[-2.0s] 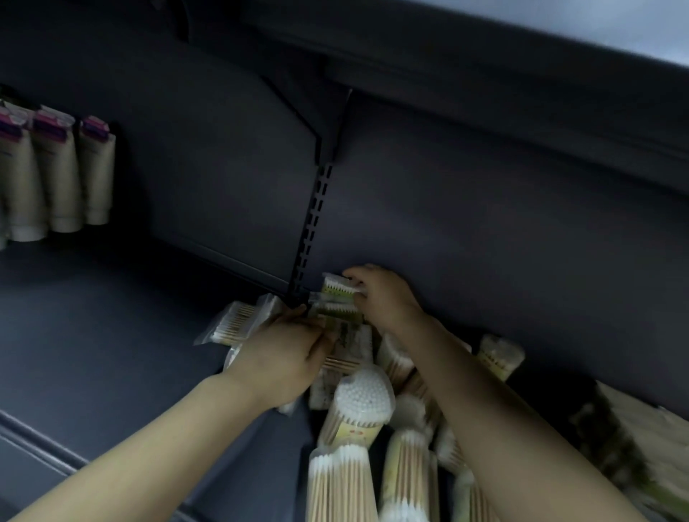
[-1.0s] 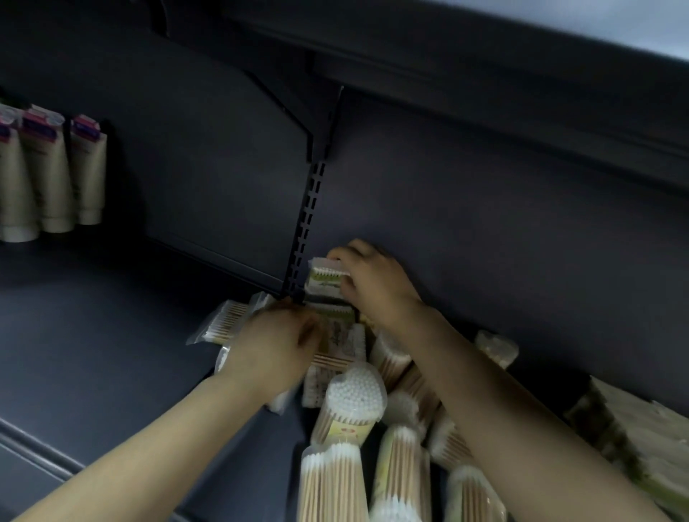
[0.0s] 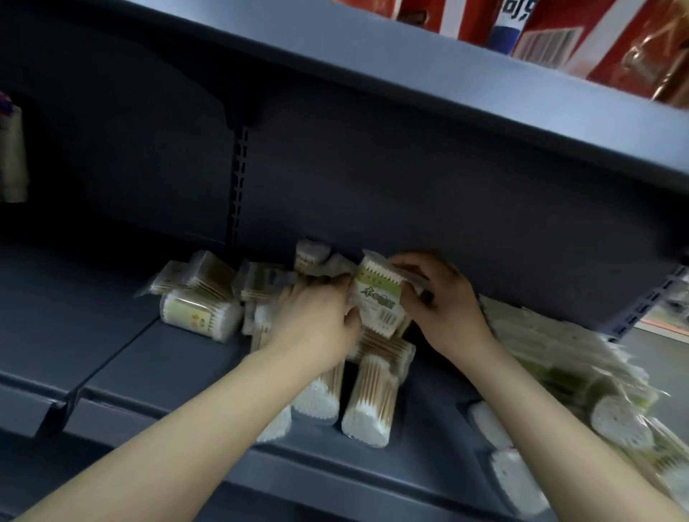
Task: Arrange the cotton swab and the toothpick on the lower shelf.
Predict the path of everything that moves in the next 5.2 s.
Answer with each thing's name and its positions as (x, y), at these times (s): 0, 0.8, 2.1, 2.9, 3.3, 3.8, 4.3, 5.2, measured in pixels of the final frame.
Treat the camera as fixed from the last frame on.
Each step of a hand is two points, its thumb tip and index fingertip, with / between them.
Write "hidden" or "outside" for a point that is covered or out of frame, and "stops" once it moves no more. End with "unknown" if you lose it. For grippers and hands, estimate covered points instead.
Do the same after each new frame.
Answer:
flat green-label cotton swab packet: (380, 294) (415, 333) (468, 344) (463, 321) (465, 317) (468, 308) (467, 310) (454, 303)
left hand: (355, 296)/(353, 271) (395, 322)/(387, 271) (440, 333)/(455, 313) (419, 333)/(435, 314) (427, 316)/(439, 310) (444, 308)/(444, 310) (430, 317)/(438, 302) (416, 335)/(411, 332)
right hand: (401, 283)/(387, 259) (439, 307)/(415, 293) (497, 320)/(493, 300) (493, 317)/(489, 306) (488, 314)/(486, 301) (493, 309)/(484, 305) (496, 312)/(486, 305) (465, 308)/(453, 290)

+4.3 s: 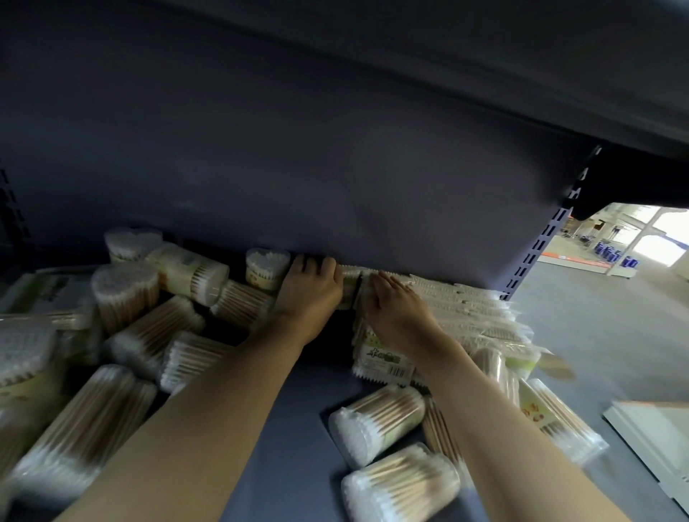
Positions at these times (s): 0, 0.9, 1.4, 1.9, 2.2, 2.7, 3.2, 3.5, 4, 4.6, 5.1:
flat green-label cotton swab packet: (346, 287) (331, 282) stops
flat green-label cotton swab packet: (48, 299) (48, 299) (48, 299) (48, 299) (48, 299) (31, 295) (44, 294) (23, 257) (118, 254) (238, 318) (267, 344)
heart-shaped cotton swab tub with yellow label: (21, 368) (21, 368) (13, 378) (5, 389) outside outside outside outside outside outside outside
left hand: (302, 303)/(314, 283) (248, 340)/(245, 336) (59, 325)/(66, 322) outside/(19, 348) outside outside outside outside outside (200, 293)/(194, 288) (246, 286)/(266, 281)
right hand: (368, 288)/(370, 277) (325, 290)/(313, 270) (192, 288)/(174, 264) (120, 269)/(127, 273) (88, 259)/(89, 259) (50, 306)/(56, 299) (57, 326)/(53, 298) (27, 295)/(35, 236) (120, 297)/(124, 199) (218, 363)/(236, 263) (292, 382)/(291, 296)

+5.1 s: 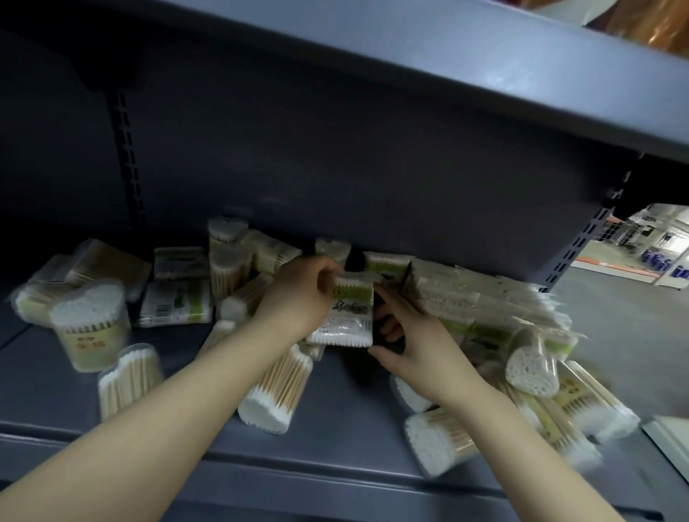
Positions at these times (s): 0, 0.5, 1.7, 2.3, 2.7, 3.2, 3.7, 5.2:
flat green-label cotton swab packet: (344, 311) (363, 323) (380, 311) (391, 288) (395, 281) (386, 277) stops
left hand: (329, 264)/(341, 262) (353, 275)/(370, 280) (359, 317)/(374, 281) (364, 288)/(380, 258) (354, 320)/(369, 282) (378, 287)/(387, 237) (264, 292)/(258, 288) (78, 297)/(95, 302)
right hand: (365, 342)/(366, 273) (392, 333)/(398, 270) (430, 279)/(420, 268) (420, 280)/(419, 263) (418, 279)/(419, 261) (427, 278)/(416, 252) (362, 272)/(348, 262) (164, 277)/(154, 266)

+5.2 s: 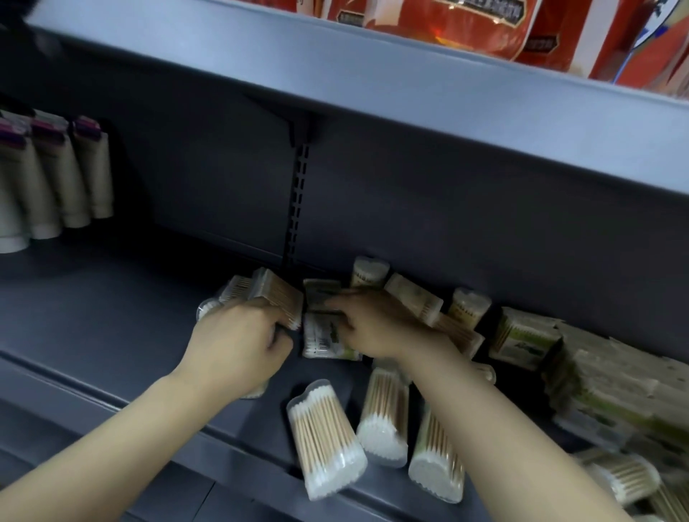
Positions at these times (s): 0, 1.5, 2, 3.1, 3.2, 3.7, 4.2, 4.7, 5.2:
flat green-label cotton swab packet: (328, 336) (323, 326) (375, 334) (547, 421) (553, 422) (553, 389) (548, 384) (550, 389) (545, 412)
left hand: (283, 329)/(280, 330) (292, 312)/(289, 325) (333, 333)/(332, 330) (534, 389)/(537, 356) (539, 395)/(542, 362) (551, 391)/(531, 370) (546, 387)/(520, 376) (547, 387)/(524, 379) (551, 399)/(553, 364)
right hand: (333, 315)/(319, 301) (339, 356)/(316, 301) (394, 376)/(374, 305) (583, 467)/(553, 362) (594, 469)/(560, 366) (616, 419)/(596, 362) (621, 386)/(592, 351) (618, 392)/(593, 359) (609, 412)/(578, 386)

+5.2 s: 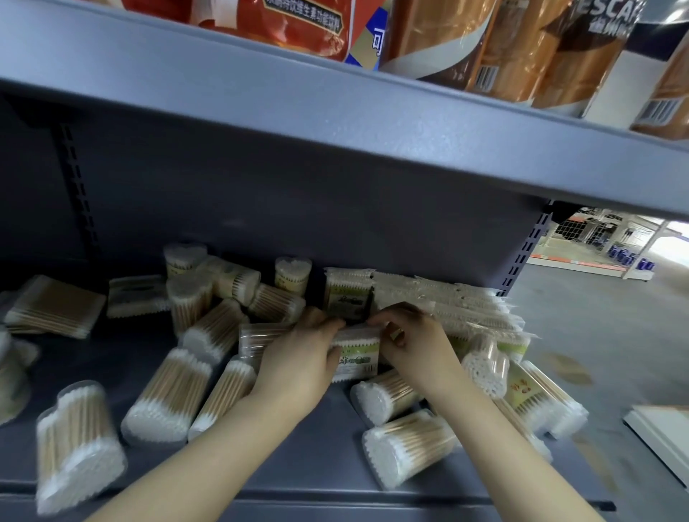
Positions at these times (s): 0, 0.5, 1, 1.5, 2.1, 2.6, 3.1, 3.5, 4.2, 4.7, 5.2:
flat green-label cotton swab packet: (353, 353) (358, 351) (350, 344) (346, 323) (352, 310) (356, 306) (343, 298) stops
left hand: (342, 339)/(347, 309) (316, 377)/(338, 344) (301, 367)/(330, 335) (296, 354)/(323, 317) (311, 348)/(330, 305) (316, 335)/(334, 305) (321, 335)/(324, 285) (271, 311)/(260, 311) (84, 320)/(83, 320) (44, 283)/(51, 301) outside/(6, 273)
right hand: (389, 337)/(366, 322) (417, 300)/(395, 279) (388, 302)/(386, 274) (384, 301)/(383, 280) (382, 303)/(382, 278) (380, 303)/(382, 279) (389, 298)/(373, 267) (354, 300)/(338, 285) (244, 288)/(229, 276) (180, 280)/(180, 285) (128, 281)/(125, 247)

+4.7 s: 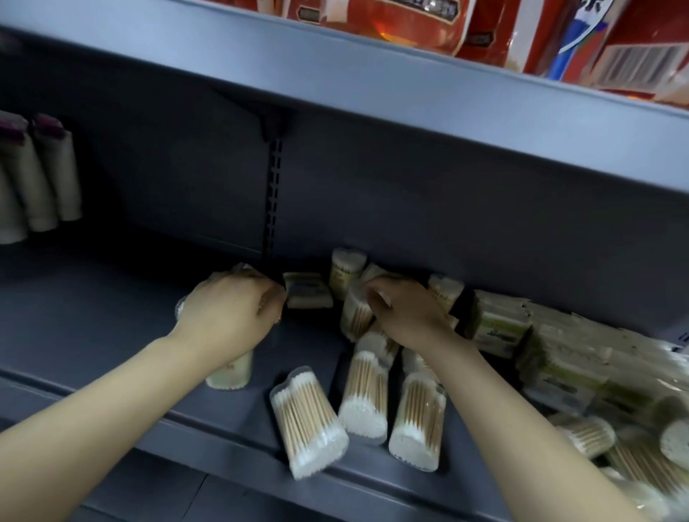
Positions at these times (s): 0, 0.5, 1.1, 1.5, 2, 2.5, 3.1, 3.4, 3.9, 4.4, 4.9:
flat green-label cotton swab packet: (308, 291) (308, 291) (297, 289) (297, 295) (296, 274) (298, 275) (332, 308) (397, 336) (480, 361) (521, 367) (525, 356)
left hand: (286, 279)/(277, 292) (235, 257)/(235, 261) (240, 267)/(243, 269) (244, 271)/(247, 272) (254, 265)/(258, 267) (251, 276)/(256, 273) (286, 303)/(289, 293) (350, 323)/(347, 313) (456, 345)/(436, 348) (508, 346)/(482, 346) (509, 328)/(491, 329)
right hand: (370, 288)/(361, 290) (317, 280)/(312, 248) (301, 307)/(296, 288) (293, 312)/(294, 288) (298, 296)/(286, 233) (303, 306)/(282, 238) (338, 344)/(316, 267) (399, 374)/(378, 295) (475, 394)/(475, 303) (514, 402)/(527, 309) (554, 353)/(548, 313)

